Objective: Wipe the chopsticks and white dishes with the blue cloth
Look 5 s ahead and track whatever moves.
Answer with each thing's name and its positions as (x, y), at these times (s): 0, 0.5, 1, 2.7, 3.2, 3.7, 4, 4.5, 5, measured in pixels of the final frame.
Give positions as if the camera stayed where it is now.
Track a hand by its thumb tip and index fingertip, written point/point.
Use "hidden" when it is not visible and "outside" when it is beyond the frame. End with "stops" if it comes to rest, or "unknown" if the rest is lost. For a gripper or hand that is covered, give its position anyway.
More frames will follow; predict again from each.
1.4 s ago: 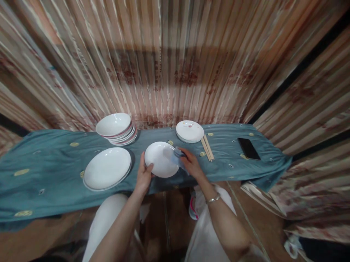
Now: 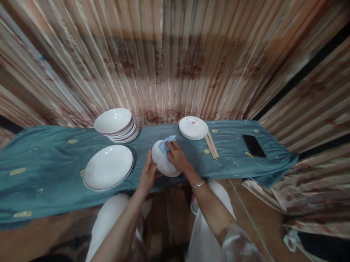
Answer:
light blue cloth: (167, 145) (156, 146) (154, 153) (175, 152) (167, 147) (158, 152) (159, 162) (166, 169) (171, 158)
right hand: (169, 152)/(166, 143) (157, 154)/(153, 144) (156, 162)/(149, 157) (179, 159)/(176, 160) (170, 155)/(165, 150) (164, 161)/(157, 157) (166, 168)/(158, 166) (175, 172)/(169, 173) (178, 162)/(172, 164)

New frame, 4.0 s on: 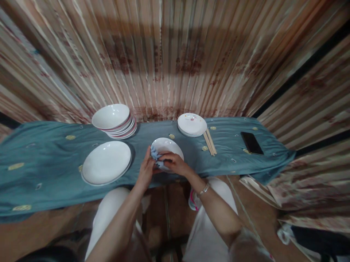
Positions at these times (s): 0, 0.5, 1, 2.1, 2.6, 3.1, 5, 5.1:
light blue cloth: (157, 158) (164, 165) (169, 154) (153, 144) (156, 141) (166, 143) (150, 158) (149, 157)
right hand: (164, 164)/(156, 162) (173, 168)/(167, 169) (176, 159)/(170, 160) (157, 158)/(151, 146) (160, 146)/(155, 139) (170, 145)/(169, 141) (151, 164)/(149, 157) (152, 162)/(150, 157)

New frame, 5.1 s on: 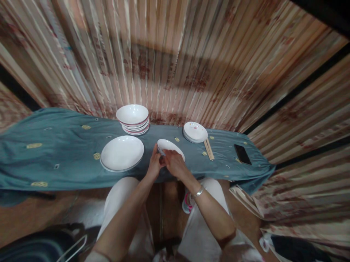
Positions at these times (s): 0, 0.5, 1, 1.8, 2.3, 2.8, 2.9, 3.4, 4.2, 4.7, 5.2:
plain white plate: (171, 151) (172, 151) (174, 151) (170, 144) (172, 144) (171, 144) (171, 144) (166, 145) (167, 145) (168, 146) (172, 146)
light blue cloth: (162, 152) (174, 149) (175, 147) (158, 144) (167, 133) (179, 131) (181, 132) (177, 142) (178, 149) (173, 153) (165, 152)
left hand: (162, 152)/(157, 144) (166, 152)/(165, 145) (170, 152)/(170, 152) (158, 145)/(159, 145) (161, 144)/(163, 144) unknown
right hand: (164, 156)/(162, 153) (175, 152)/(170, 149) (176, 151)/(171, 149) (156, 156)/(155, 143) (166, 142)/(166, 132) (180, 136)/(179, 129) (181, 137)/(180, 130) (178, 144)/(179, 138) (174, 157)/(181, 147) (170, 164)/(175, 150) (166, 163)/(162, 152)

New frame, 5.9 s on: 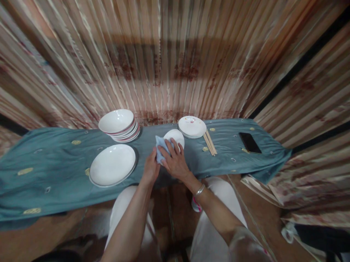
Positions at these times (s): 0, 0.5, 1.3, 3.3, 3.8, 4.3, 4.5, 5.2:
plain white plate: (172, 146) (170, 150) (168, 151) (174, 150) (171, 151) (166, 151) stops
light blue cloth: (161, 148) (167, 142) (175, 142) (180, 133) (180, 142) (181, 147) (179, 149) (171, 155)
left hand: (156, 148)/(161, 147) (163, 153)/(164, 153) (162, 154)/(164, 156) (167, 158)/(165, 161) (163, 155)/(165, 157) (153, 149)/(153, 150) stops
right hand: (162, 160)/(157, 148) (168, 151)/(165, 139) (174, 150)/(175, 140) (181, 134)/(177, 131) (181, 138)/(177, 144) (180, 143)/(177, 149) (179, 148)/(175, 150) (169, 166)/(172, 152)

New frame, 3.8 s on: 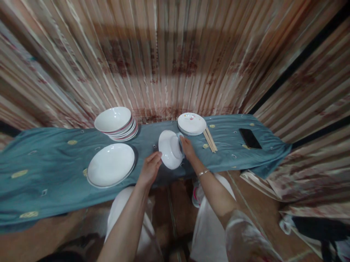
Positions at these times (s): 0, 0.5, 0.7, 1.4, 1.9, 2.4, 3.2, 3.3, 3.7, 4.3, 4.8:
plain white plate: (171, 149) (165, 149) (164, 149) (163, 148) (166, 147) (168, 147) (168, 148) (168, 147) (169, 147) (173, 146) (173, 149)
light blue cloth: (180, 140) (181, 144) (179, 147) (171, 153) (167, 150) (171, 140) (177, 148) (176, 150) (172, 153) (168, 144) (169, 129)
left hand: (163, 153)/(165, 155) (152, 148)/(152, 148) (152, 149)/(152, 148) (153, 149)/(154, 148) (161, 150)/(160, 151) (164, 152)/(165, 153) (164, 151)/(164, 153) (164, 150)/(163, 152) (164, 150)/(163, 152) (168, 158)/(168, 160) (169, 157)/(168, 163)
right hand: (180, 135)/(177, 141) (180, 141)/(176, 147) (179, 146)/(175, 148) (169, 165)/(172, 150) (166, 160)/(167, 145) (170, 147)/(170, 137) (176, 155)/(175, 146) (175, 158)/(174, 147) (171, 164)/(172, 148) (167, 157)/(166, 140) (170, 132)/(166, 129)

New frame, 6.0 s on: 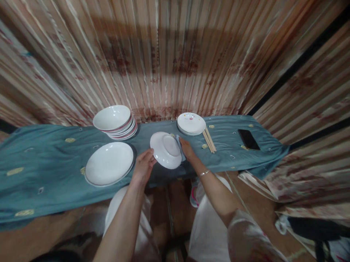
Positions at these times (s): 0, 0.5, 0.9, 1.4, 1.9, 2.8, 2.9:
light blue cloth: (179, 143) (179, 151) (176, 151) (164, 151) (162, 149) (162, 148) (162, 144)
left hand: (155, 149)/(155, 151) (149, 147)/(149, 147) (152, 148)/(151, 148) (158, 148)/(156, 151) (160, 150)/(159, 152) (164, 153)/(161, 144) (165, 153)/(162, 144)
right hand: (178, 136)/(174, 142) (178, 143)/(173, 148) (175, 150)/(172, 146) (164, 162)/(163, 147) (162, 159)/(161, 143) (164, 156)/(162, 142) (164, 154)/(162, 140)

